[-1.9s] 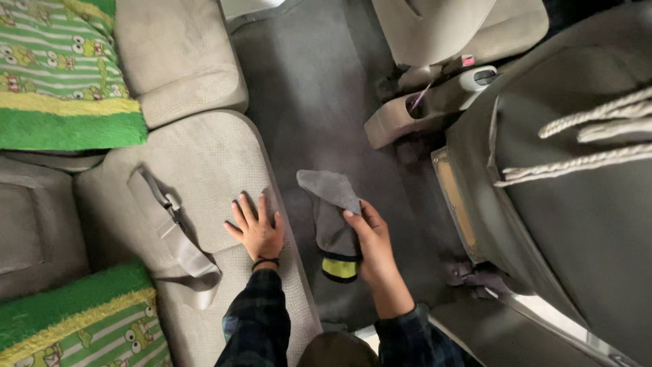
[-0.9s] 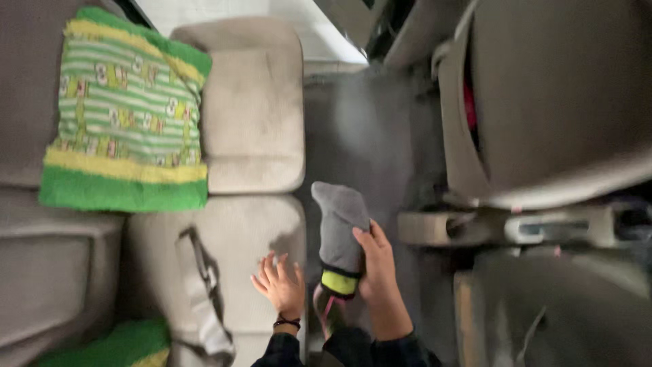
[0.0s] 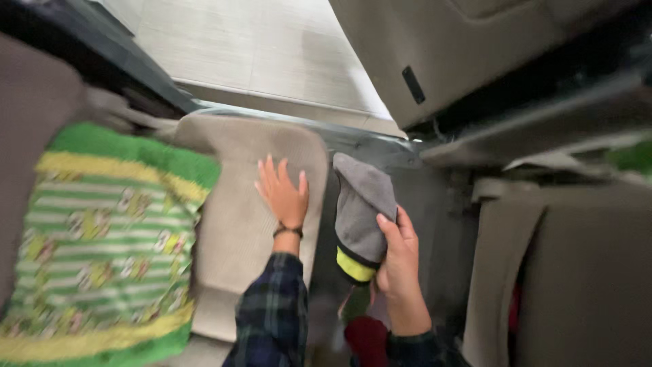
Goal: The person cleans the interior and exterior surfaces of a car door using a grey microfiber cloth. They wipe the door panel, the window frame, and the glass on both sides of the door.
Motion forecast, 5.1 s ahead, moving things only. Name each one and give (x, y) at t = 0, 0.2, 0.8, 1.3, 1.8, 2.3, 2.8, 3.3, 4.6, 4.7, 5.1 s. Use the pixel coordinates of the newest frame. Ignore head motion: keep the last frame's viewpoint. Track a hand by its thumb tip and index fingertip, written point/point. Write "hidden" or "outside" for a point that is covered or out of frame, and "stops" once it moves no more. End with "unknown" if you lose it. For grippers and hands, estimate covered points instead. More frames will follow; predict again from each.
grey and yellow microfiber cloth: (363, 214) (352, 157) outside outside outside outside outside outside outside outside outside
car door with tinted window: (458, 46) (458, 46) (458, 46) (458, 46) (458, 46) outside outside outside outside outside outside
left hand: (302, 171)/(283, 157) (283, 136)/(259, 122) (239, 118)/(223, 117) (250, 91)/(238, 91) outside outside outside outside outside outside outside
right hand: (383, 217)/(381, 199) (368, 159)/(370, 142) outside outside outside outside outside outside outside outside outside

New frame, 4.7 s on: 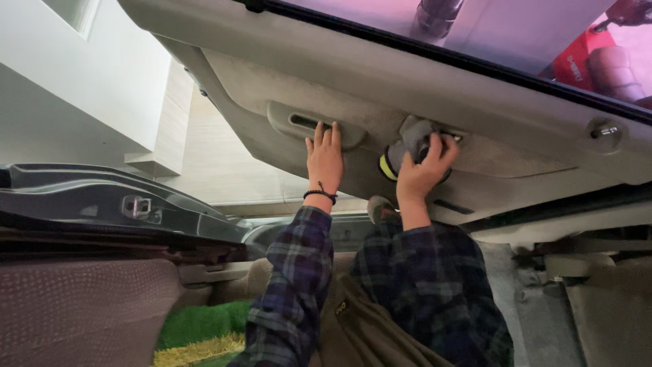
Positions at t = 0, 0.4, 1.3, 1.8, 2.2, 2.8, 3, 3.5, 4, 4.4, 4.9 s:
grey and yellow microfiber cloth: (412, 146) (410, 148) (424, 156) (402, 153) (329, 149) (346, 158) (344, 152) (331, 142) (330, 142) (335, 144) (340, 146)
car door with tinted window: (428, 92) (428, 93) (430, 98) (422, 95) (415, 97) (416, 110) (415, 108) (404, 99) (400, 99) (409, 104) (416, 125)
left hand: (338, 151)/(334, 123) (336, 148)/(334, 125) (339, 153)/(335, 124) (332, 153)/(328, 122) (306, 152)/(313, 120) (296, 135)/(300, 112) (285, 133)/(294, 111) (267, 134)/(276, 102) (255, 125)/(239, 94) (250, 130)/(244, 106) (263, 125)/(276, 114)
right hand: (410, 150)/(432, 135) (409, 150)/(435, 135) (431, 154)/(459, 145) (406, 152)/(431, 140) (336, 151)/(343, 128) (319, 154)/(315, 129) (315, 147)/(311, 121) (297, 125)/(295, 109) (295, 130)/(289, 112) stops

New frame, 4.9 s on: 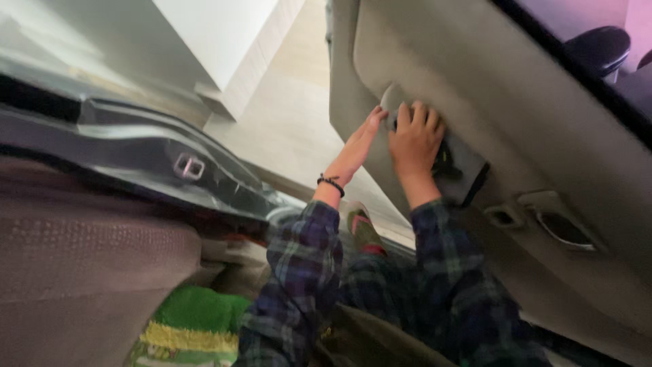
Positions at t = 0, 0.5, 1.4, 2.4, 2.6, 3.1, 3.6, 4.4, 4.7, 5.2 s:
grey and yellow microfiber cloth: (442, 158) (443, 158) (394, 156) (388, 167) (393, 166) (413, 170) (460, 191) (531, 197) (649, 200) (593, 173)
car door with tinted window: (555, 158) (551, 157) (499, 145) (427, 110) (437, 108) (454, 122) (559, 101) outside outside outside
left hand: (374, 118)/(384, 110) (379, 116)/(386, 110) (317, 98)/(342, 106) (322, 5)/outside (341, 14)/outside outside outside (609, 16)/outside (586, 61)/(572, 49) (575, 67)/(562, 59)
right hand: (392, 130)/(403, 106) (393, 133)/(406, 108) (349, 147)/(356, 117) (354, 152)/(360, 131) (360, 156)/(365, 135) (371, 166)/(373, 150) (412, 174)/(419, 158) (534, 193)/(580, 188) (643, 210)/outside (572, 129)/(619, 122)

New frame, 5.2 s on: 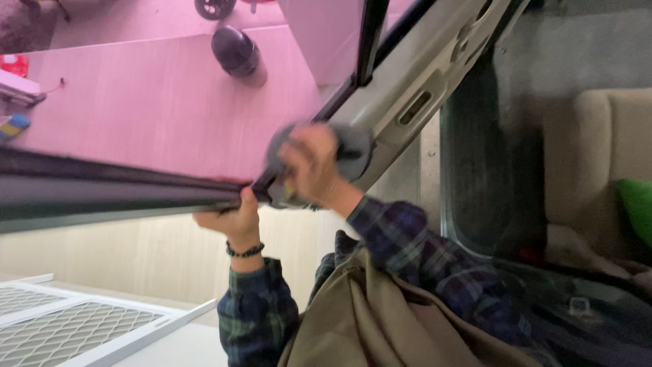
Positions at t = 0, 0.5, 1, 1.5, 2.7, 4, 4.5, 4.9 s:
grey and yellow microfiber cloth: (318, 155) (299, 161) (312, 153) (303, 161) (337, 159) (352, 143) (380, 113) (376, 119)
car door with tinted window: (387, 82) (389, 107) (394, 115) (396, 115) (409, 115) (429, 95) (437, 98) (444, 99)
left hand: (249, 188)/(232, 180) (244, 229)/(234, 199) (238, 231)/(235, 193) (247, 232)/(241, 201) (242, 236)/(212, 224) (258, 209)/(235, 195) (247, 215)/(230, 201) (240, 225)/(220, 194)
right hand: (283, 165)/(283, 148) (284, 155)/(309, 138) (309, 149)/(325, 131) (304, 154)/(317, 137) (339, 135)/(354, 114) (319, 148)/(328, 132) (374, 93)/(387, 72) (370, 108)/(387, 80)

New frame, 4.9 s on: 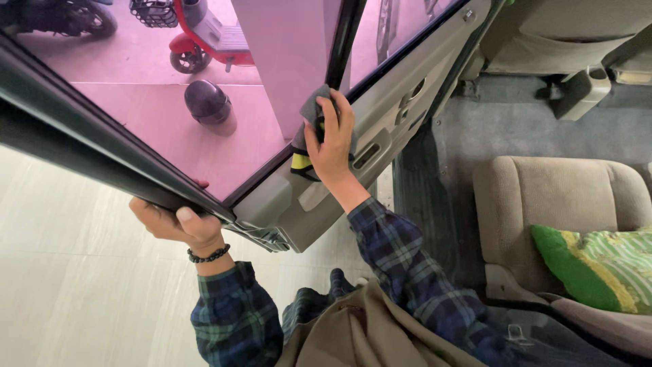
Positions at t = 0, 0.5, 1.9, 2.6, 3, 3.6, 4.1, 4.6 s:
grey and yellow microfiber cloth: (314, 131) (305, 130) (233, 143) (324, 167) (469, 273) outside outside outside
car door with tinted window: (362, 112) (355, 111) (324, 111) (339, 127) (382, 107) stops
left hand: (176, 206)/(161, 183) (187, 201)/(153, 172) (162, 179)/(130, 152) (234, 188)/(185, 173) (340, 212)/(314, 182) outside outside outside
right hand: (310, 123)/(320, 98) (302, 123)/(312, 99) (211, 148)/(202, 127) (340, 152)/(350, 129) (488, 276)/(520, 275) outside outside outside

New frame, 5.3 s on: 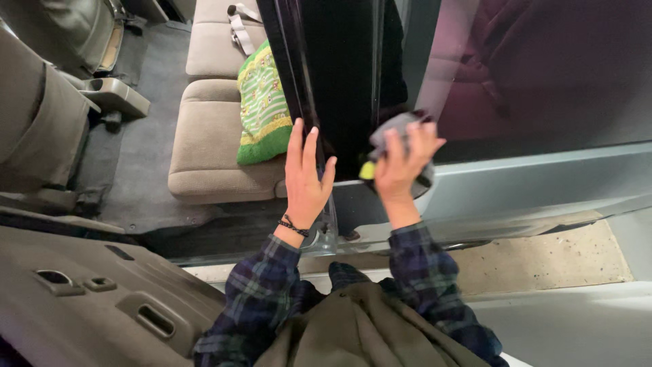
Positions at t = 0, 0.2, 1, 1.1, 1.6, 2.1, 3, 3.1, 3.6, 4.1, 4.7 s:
grey and yellow microfiber cloth: (399, 153) (430, 119) (447, 91) (411, 97) (440, 84) (444, 98) (459, 50) (427, 58) (431, 85) (457, 50) (505, 3)
left hand: (332, 157)/(313, 128) (344, 144)/(320, 115) (336, 133)/(328, 111) (335, 132)/(328, 110) (337, 129)/(329, 108) (337, 130)/(332, 109) (338, 131)/(335, 110) (337, 131)/(333, 112) (344, 136)/(344, 115) (364, 97)/(355, 63) (368, 96)/(359, 65)
right hand: (387, 147)/(390, 128) (430, 102)/(451, 78) (438, 78)/(460, 42) (389, 90)/(400, 55) (445, 67)/(458, 36) (434, 90)/(442, 58) (442, 44)/(456, 3) (394, 57)/(399, 19) (413, 75)/(415, 47) (435, 35)/outside outside

